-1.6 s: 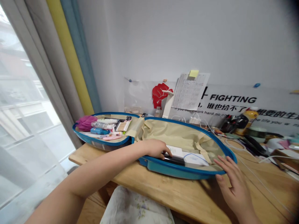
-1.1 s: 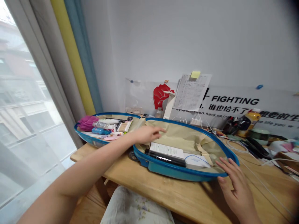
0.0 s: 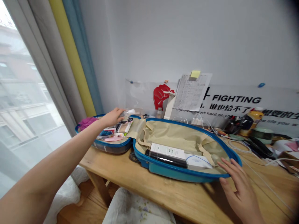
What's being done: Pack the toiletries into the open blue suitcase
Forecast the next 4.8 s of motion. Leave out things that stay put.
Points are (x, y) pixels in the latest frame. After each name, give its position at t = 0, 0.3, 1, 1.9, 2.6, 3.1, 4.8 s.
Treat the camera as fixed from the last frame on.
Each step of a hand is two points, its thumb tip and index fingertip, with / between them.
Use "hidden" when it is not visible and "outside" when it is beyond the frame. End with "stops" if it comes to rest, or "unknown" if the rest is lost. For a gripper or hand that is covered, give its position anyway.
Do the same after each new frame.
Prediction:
small clear bottle with white cap: (127, 113) (166, 132) (164, 142) (161, 141) stops
small white spray bottle: (110, 123) (110, 123) (110, 123) hidden (127, 109) (167, 134) (160, 136)
left hand: (124, 117)/(125, 111) (160, 135)/(163, 128) (160, 143)/(160, 139) unknown

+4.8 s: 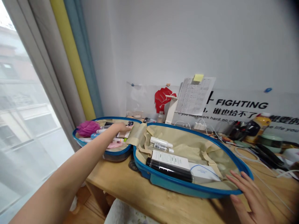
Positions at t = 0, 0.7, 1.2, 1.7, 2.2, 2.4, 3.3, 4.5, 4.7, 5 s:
pack of cotton swabs: (123, 133) (181, 141) (213, 171) (207, 175) (204, 172) stops
small white and orange box: hidden hidden hidden hidden hidden hidden (131, 122) (161, 138) stops
left hand: (133, 131)/(127, 126) (180, 151)/(180, 131) (210, 184)/(211, 159) (215, 176)/(208, 158) (160, 128)/(163, 128) (126, 126)/(129, 127) (129, 124)/(130, 122) (160, 135)/(162, 133) (147, 122)/(147, 122) (130, 131)/(127, 131)

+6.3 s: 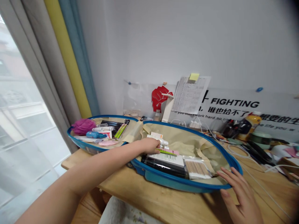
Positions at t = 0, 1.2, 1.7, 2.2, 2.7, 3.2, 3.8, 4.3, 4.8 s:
green and pink packet: (121, 130) (121, 130) (123, 127) (123, 128) (124, 128) (156, 127) (167, 156) (166, 156) (163, 156)
left hand: (159, 154)/(157, 149) (150, 127)/(150, 126) (124, 133)/(119, 132) (120, 135)/(117, 136) (123, 136)/(120, 137) (149, 132)/(149, 129) (158, 159)/(160, 152) (159, 158)/(161, 153) (132, 122)/(132, 122)

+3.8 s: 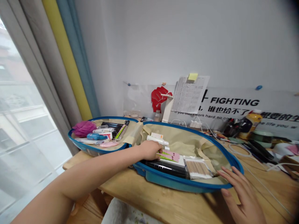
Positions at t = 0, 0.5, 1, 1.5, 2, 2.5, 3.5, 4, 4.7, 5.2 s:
green and pink packet: (120, 131) (120, 131) (121, 130) (122, 129) (125, 121) (170, 158) (169, 158) (165, 157) stops
small blue bottle: (96, 136) (96, 136) (96, 136) (96, 136) (96, 136) (96, 136) (96, 136) (96, 136) (97, 136) (161, 133)
left hand: (159, 159)/(160, 153) (159, 159)/(162, 154) (132, 123)/(132, 123) (121, 135)/(118, 134) (125, 126)/(123, 125) (162, 160)/(165, 155) (163, 158)/(164, 157) (108, 131)/(112, 128) (100, 139)/(97, 136) (158, 134)/(154, 131)

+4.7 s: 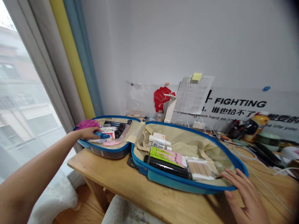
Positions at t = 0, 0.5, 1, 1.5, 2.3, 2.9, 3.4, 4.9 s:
small blue bottle: (100, 134) (164, 133) (197, 153) stops
toothpaste tube: (109, 134) (109, 134) (109, 134) (109, 134) (109, 134) (109, 134) (106, 134) (191, 148)
left hand: (103, 137)/(100, 134) (160, 133)/(156, 131) (194, 155)/(186, 150) (193, 152)/(189, 153) (103, 132)/(104, 131) (100, 137)/(104, 133) (102, 134)/(104, 133) (186, 146)/(184, 144)

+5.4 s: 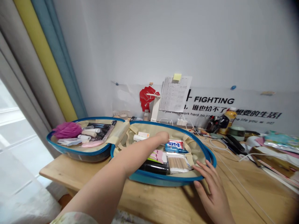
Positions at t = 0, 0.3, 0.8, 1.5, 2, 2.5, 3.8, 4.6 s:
pink puff in clear packet: (92, 144) (92, 144) (92, 144) (92, 144) (90, 146) (82, 132) (147, 159) (145, 159)
left hand: (171, 141)/(169, 139) (161, 127)/(162, 125) (99, 132)/(98, 133) (98, 140)/(93, 143) (85, 151)/(96, 144) (87, 135)/(85, 136) (147, 172)/(151, 148) (92, 145)/(93, 142)

